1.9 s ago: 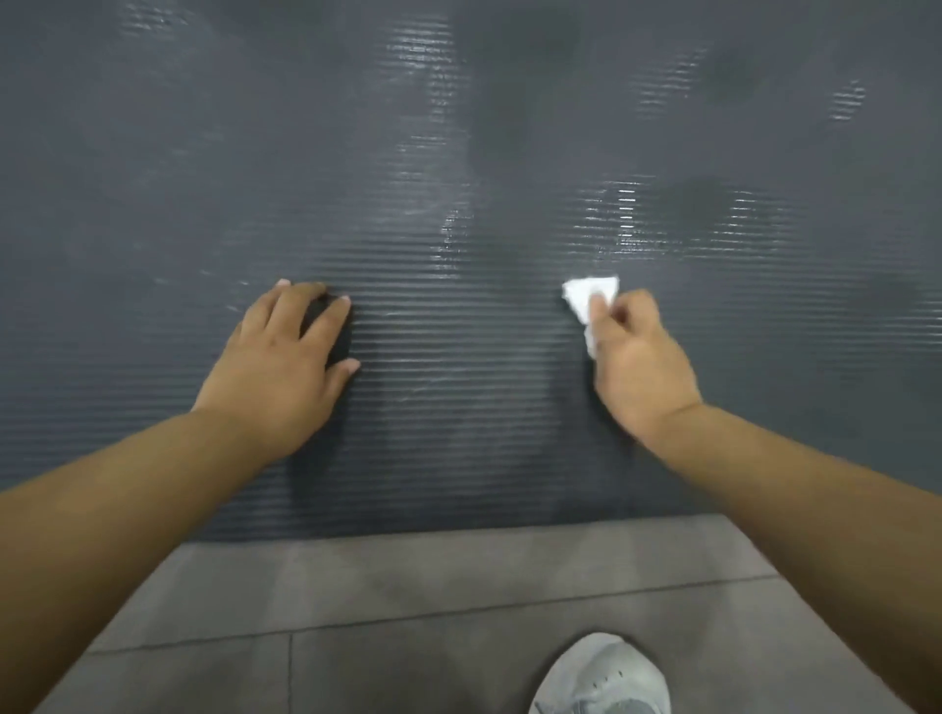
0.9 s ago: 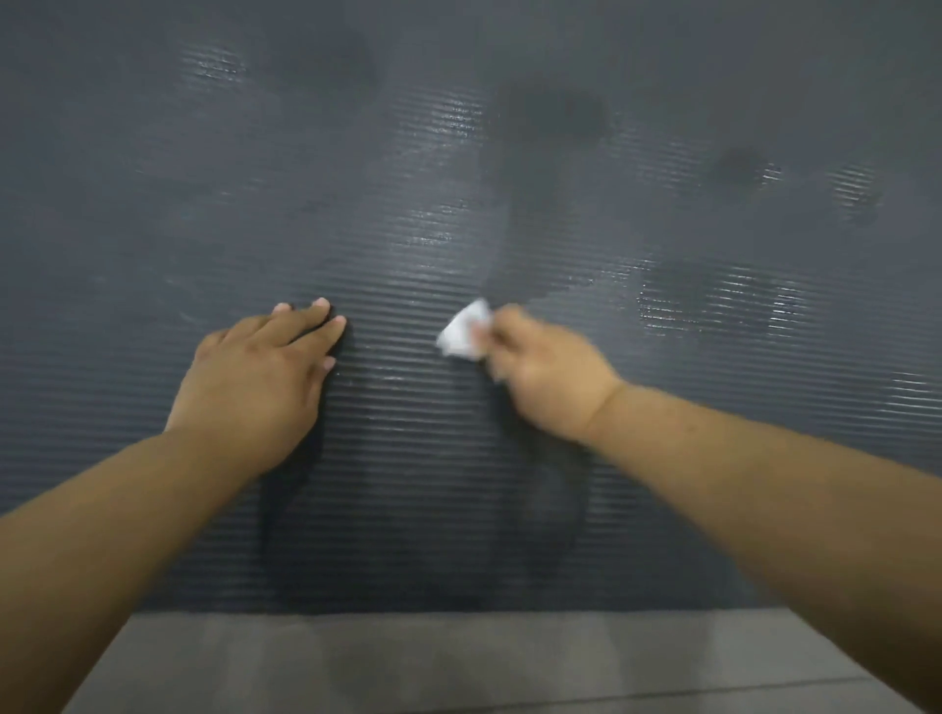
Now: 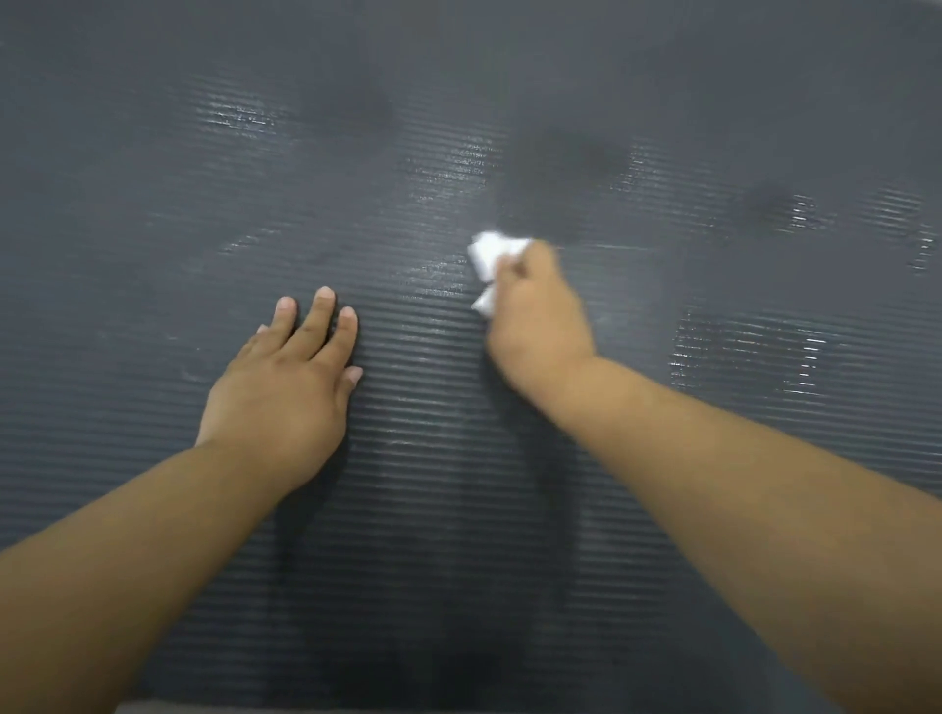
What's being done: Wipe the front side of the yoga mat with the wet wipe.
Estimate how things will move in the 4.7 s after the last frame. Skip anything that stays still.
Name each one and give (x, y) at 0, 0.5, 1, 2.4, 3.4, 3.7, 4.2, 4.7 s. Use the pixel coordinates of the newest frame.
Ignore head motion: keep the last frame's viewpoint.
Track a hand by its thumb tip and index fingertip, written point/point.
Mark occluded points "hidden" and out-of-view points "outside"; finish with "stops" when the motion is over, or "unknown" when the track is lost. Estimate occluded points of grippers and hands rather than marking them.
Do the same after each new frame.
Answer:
white wet wipe: (493, 259) (484, 184) (619, 228) (807, 350) (870, 471) (656, 569) (653, 622) (730, 618)
left hand: (349, 354)/(340, 289) (333, 335)/(313, 278) (331, 346)/(309, 292) (531, 456)/(509, 375) (524, 518)/(527, 439) (524, 523)/(526, 444) (548, 573)/(557, 488) outside/(544, 539)
right hand: (505, 295)/(499, 270) (497, 217)/(491, 187) (622, 265)/(624, 232) (802, 389)/(803, 364) (868, 525)/(872, 480) (689, 614)/(666, 552) (687, 671)/(659, 613) (756, 676)/(737, 627)

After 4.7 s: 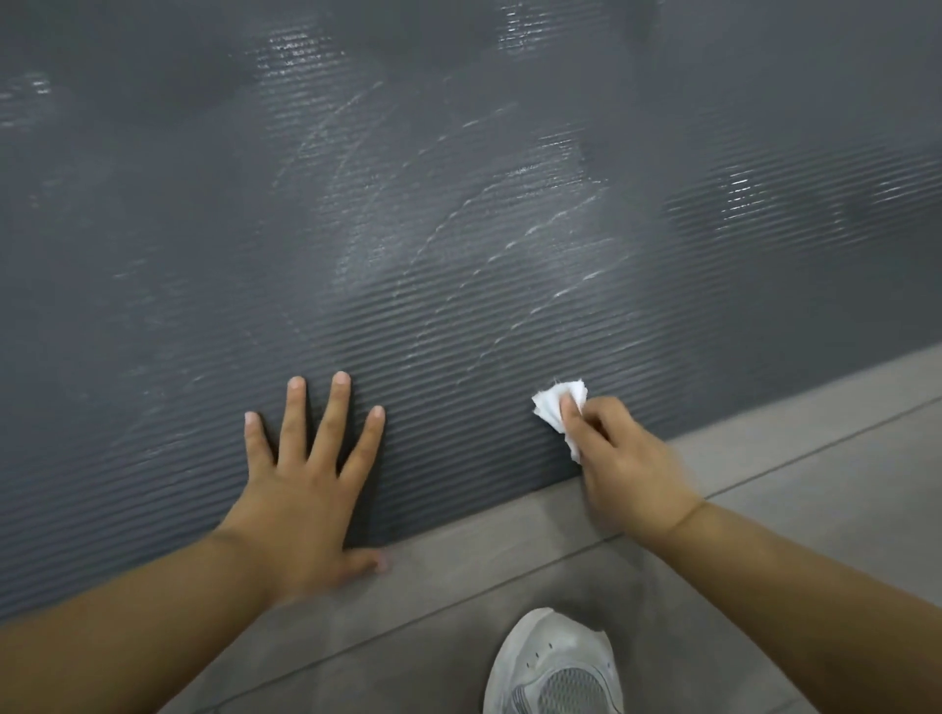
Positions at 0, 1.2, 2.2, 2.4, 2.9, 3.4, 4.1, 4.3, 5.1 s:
white wet wipe: (558, 406) (764, 416) (679, 608) (644, 632) outside (669, 701) outside (751, 661) (571, 641)
gray ribbed yoga mat: (361, 199) (290, 165) (285, 253) (330, 265) (319, 407) (376, 389) (407, 363) stops
left hand: (399, 554)/(373, 407) outside/(349, 619) outside/(464, 692) outside outside outside outside/(395, 650) outside/(392, 647) outside/(411, 587)
right hand: (583, 441)/(566, 411) (811, 484)/(791, 416) (709, 658)/(716, 633) (671, 676)/(674, 661) outside outside/(659, 699) outside (741, 678)/(753, 649) (548, 656)/(547, 678)

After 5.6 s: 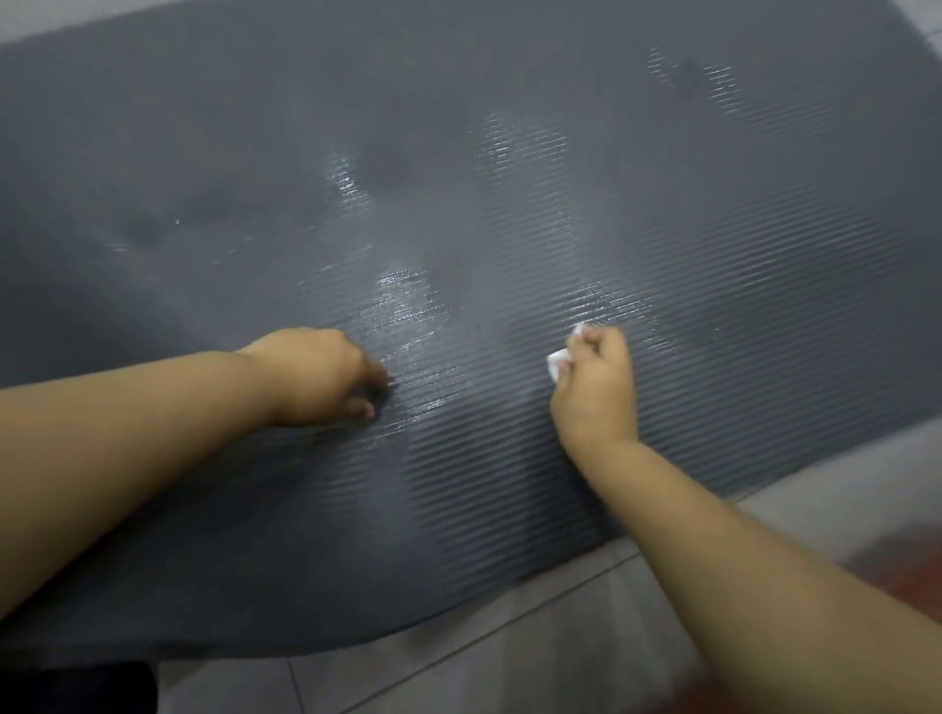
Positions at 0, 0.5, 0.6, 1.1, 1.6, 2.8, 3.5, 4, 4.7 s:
white wet wipe: (564, 358) (607, 296) (532, 307) (556, 265) (542, 223) (466, 169) (402, 244) (540, 162) (440, 230)
left hand: (374, 410)/(392, 384) (352, 408)/(379, 348) (353, 410)/(373, 339) (353, 408)/(331, 306) (318, 386)/(282, 291) (304, 375)/(247, 282) (319, 371)/(322, 283) (398, 267)/(377, 222) (390, 270)/(375, 225)
right hand: (565, 364)/(562, 339) (606, 300)/(593, 305) (524, 318)/(513, 332) (554, 285)/(537, 276) (555, 249)/(532, 239) (469, 187)/(456, 181) (414, 262)/(397, 249) (548, 180)/(530, 178) (464, 252)/(441, 246)

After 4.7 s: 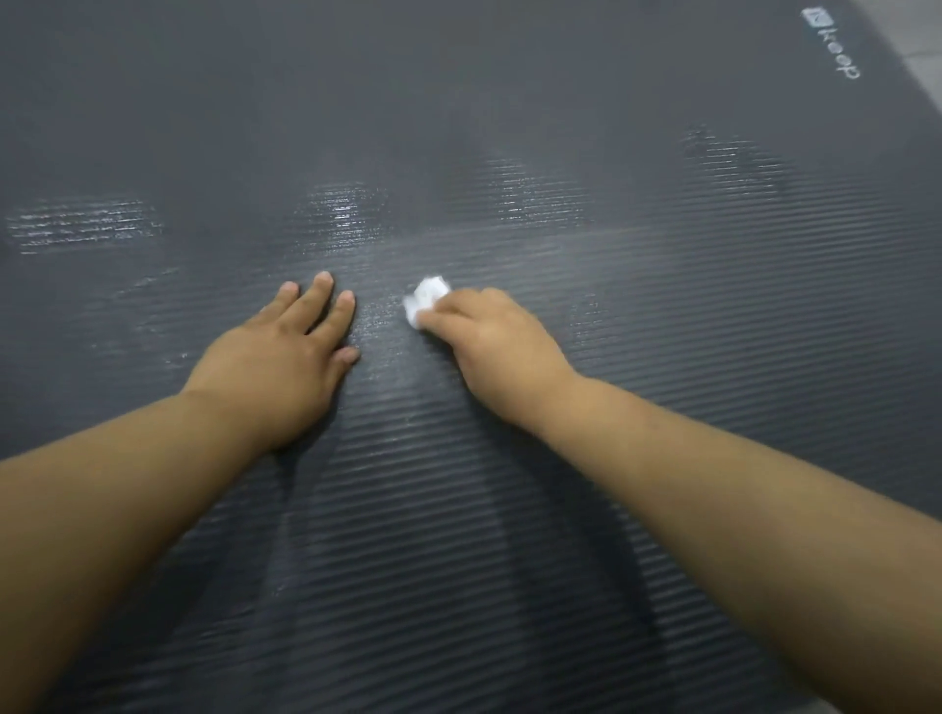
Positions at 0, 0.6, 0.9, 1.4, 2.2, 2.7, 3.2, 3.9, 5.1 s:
white wet wipe: (425, 300) (454, 404) (669, 312) (731, 339) (517, 519) (521, 552) (675, 515) (464, 712) (799, 588)
left hand: (351, 342)/(344, 279) (382, 388)/(369, 319) (404, 445)/(393, 354) (403, 450)/(395, 358) (437, 510)/(422, 433) (435, 510)/(424, 436) (437, 517)/(428, 441) (420, 680)/(417, 569) outside/(600, 636)
right hand: (452, 332)/(424, 319) (491, 434)/(459, 414) (665, 344)/(658, 312) (743, 375)/(731, 338) (532, 553)/(510, 527) (534, 589)/(513, 570) (663, 538)/(655, 513) outside/(465, 704) (836, 644)/(796, 548)

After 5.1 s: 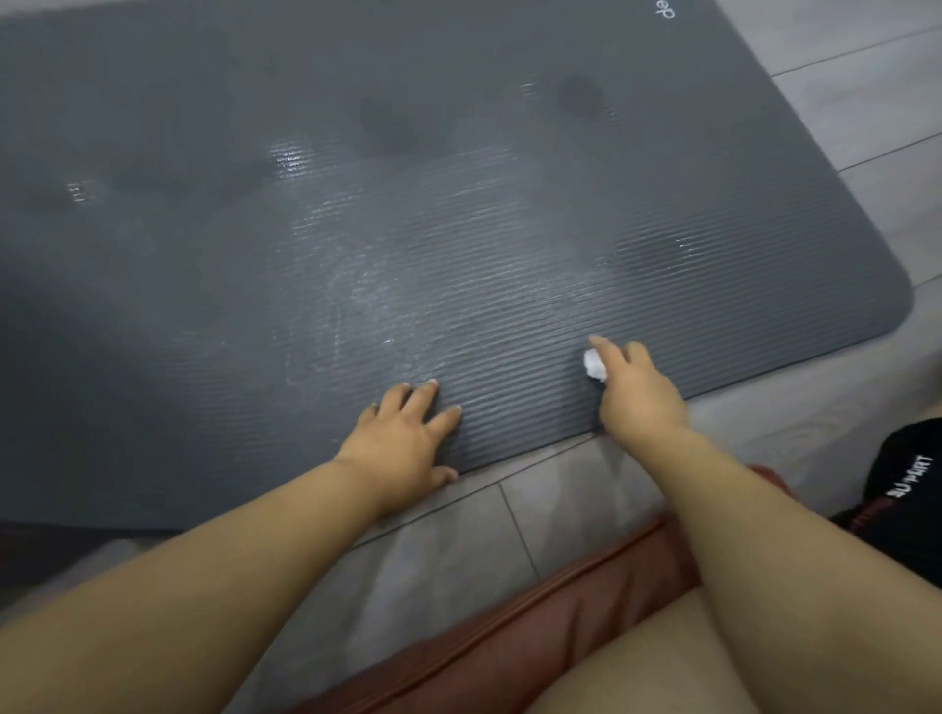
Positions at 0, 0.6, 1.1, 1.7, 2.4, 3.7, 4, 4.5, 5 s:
white wet wipe: (595, 364) (606, 358) (521, 339) (558, 392) (515, 387) (607, 270) (438, 277) (419, 250) (412, 205)
gray ribbed yoga mat: (383, 228) (380, 219) (327, 193) (365, 208) (412, 220) stops
left hand: (458, 466)/(459, 399) (395, 433)/(459, 394) (295, 377)/(353, 349) (409, 422)/(432, 372) (379, 370)/(394, 325) (379, 273)/(393, 230) (383, 272)/(389, 228) (379, 253)/(384, 232) (365, 222)/(366, 191)
right hand: (615, 391)/(594, 340) (596, 418)/(588, 358) (543, 402)/(519, 365) (549, 407)/(549, 414) (505, 403)/(500, 405) (617, 276)/(618, 261) (452, 297)/(437, 286) (429, 269)/(416, 263) (426, 224)/(407, 220)

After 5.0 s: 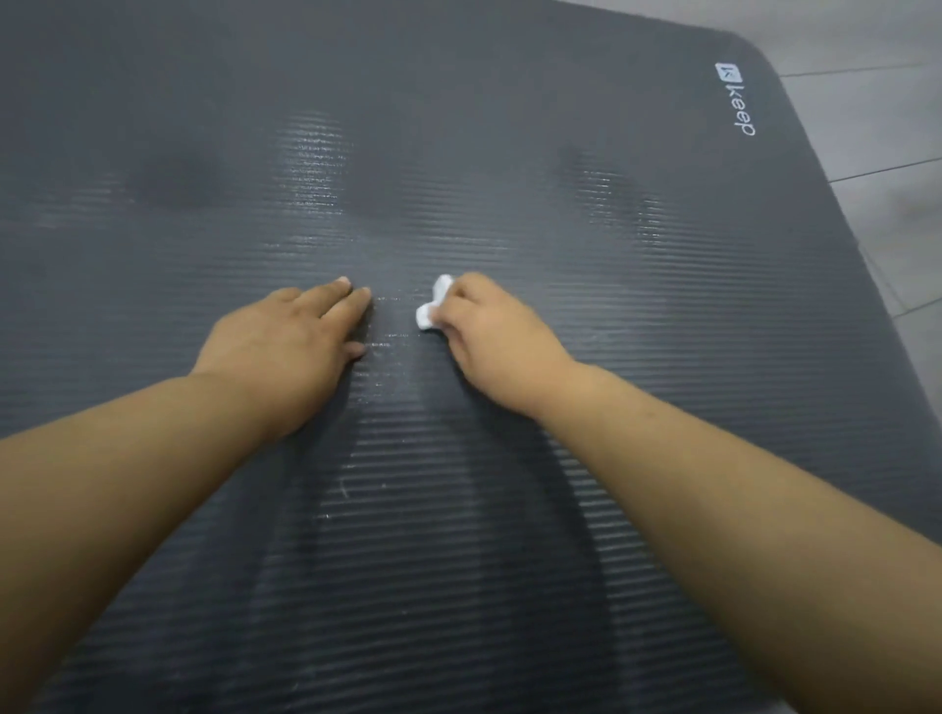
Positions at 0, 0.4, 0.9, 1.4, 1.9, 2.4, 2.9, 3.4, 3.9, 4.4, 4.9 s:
white wet wipe: (434, 303) (536, 224) (648, 258) (681, 269) (756, 315) (784, 357) (824, 418) (795, 447) (682, 545) (607, 633) (559, 707)
left hand: (366, 332)/(371, 279) (364, 328)/(359, 309) (434, 342)/(438, 289) (442, 351)/(437, 297) (440, 348)/(436, 296) (505, 427)/(500, 361) (495, 424)/(497, 361) (521, 519)/(515, 437) (525, 555)/(529, 474) (510, 551)/(532, 474) (470, 628)/(486, 548)
right hand: (452, 332)/(424, 321) (549, 240)/(538, 231) (656, 281)/(638, 261) (688, 292)/(671, 271) (761, 339)/(750, 322) (786, 371)/(768, 359) (830, 429)/(806, 416) (802, 466)/(771, 447) (698, 582)/(659, 553) (616, 680)/(589, 670) outside

